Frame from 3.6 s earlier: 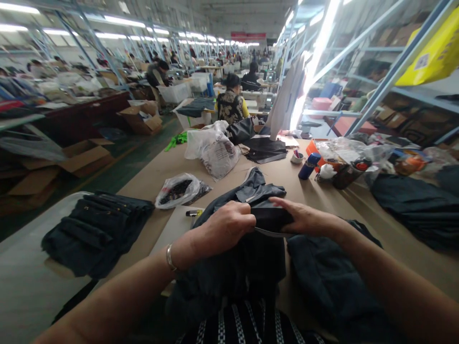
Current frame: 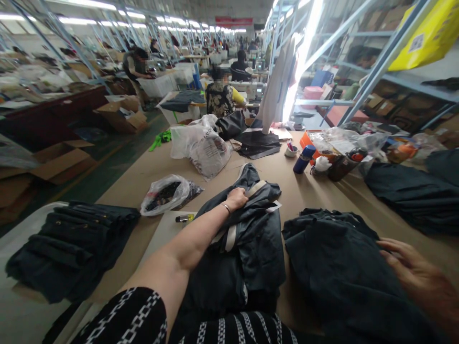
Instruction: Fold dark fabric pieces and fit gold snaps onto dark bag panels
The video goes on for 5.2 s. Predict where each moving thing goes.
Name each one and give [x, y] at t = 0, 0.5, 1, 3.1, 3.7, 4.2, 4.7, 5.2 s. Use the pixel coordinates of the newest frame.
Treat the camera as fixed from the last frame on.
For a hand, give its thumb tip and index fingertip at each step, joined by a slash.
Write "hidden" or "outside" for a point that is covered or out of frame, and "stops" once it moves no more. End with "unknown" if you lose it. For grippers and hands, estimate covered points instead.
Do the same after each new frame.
dark fabric piece with pale trim: [252, 203] [256, 250] [249, 237] [338, 263] [340, 272] [341, 280] stops
dark fabric piece with pale trim: hidden hidden hidden [247, 215] [243, 211] [238, 220] [241, 229] [261, 234]
left hand: [248, 201]/[247, 201] [253, 218]/[253, 216] [257, 229]/[260, 230] [240, 204]/[241, 202] [227, 209]/[229, 207] [250, 246]/[251, 249] [225, 220]/[225, 218] [254, 211]/[258, 209]

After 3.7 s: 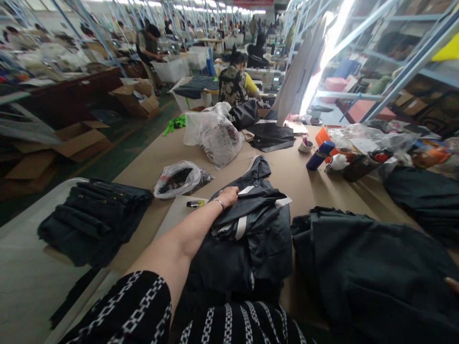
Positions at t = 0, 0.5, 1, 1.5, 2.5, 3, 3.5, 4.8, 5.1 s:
dark fabric piece with pale trim: [252, 203] [251, 210] [250, 219] [276, 224] [319, 240] [332, 297] [305, 253] hidden [369, 295]
left hand: [237, 199]/[239, 197] [263, 236]/[263, 238] [235, 209]/[235, 207] [273, 201]/[275, 199] [343, 298]/[355, 282] [279, 222]/[278, 222] [273, 192]/[276, 199] [240, 210]/[241, 211] [247, 227]/[242, 227]

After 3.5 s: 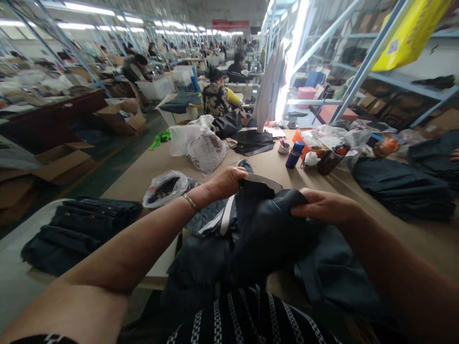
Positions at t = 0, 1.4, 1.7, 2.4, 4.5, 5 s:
dark fabric piece with pale trim: [269, 229] hidden [331, 262] stops
dark fabric piece with pale trim: [217, 220] [217, 220] [223, 220] [247, 227] [254, 206] [296, 235]
left hand: [241, 184]/[244, 189] [221, 206]/[222, 207] [230, 221]/[225, 222] [244, 212]/[244, 205] [250, 182]/[251, 186] unknown

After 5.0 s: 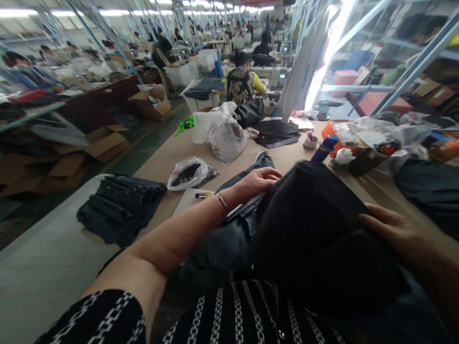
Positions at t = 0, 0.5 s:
dark fabric piece with pale trim: [319, 239] [341, 260]
dark fabric piece with pale trim: [229, 225] [239, 214]

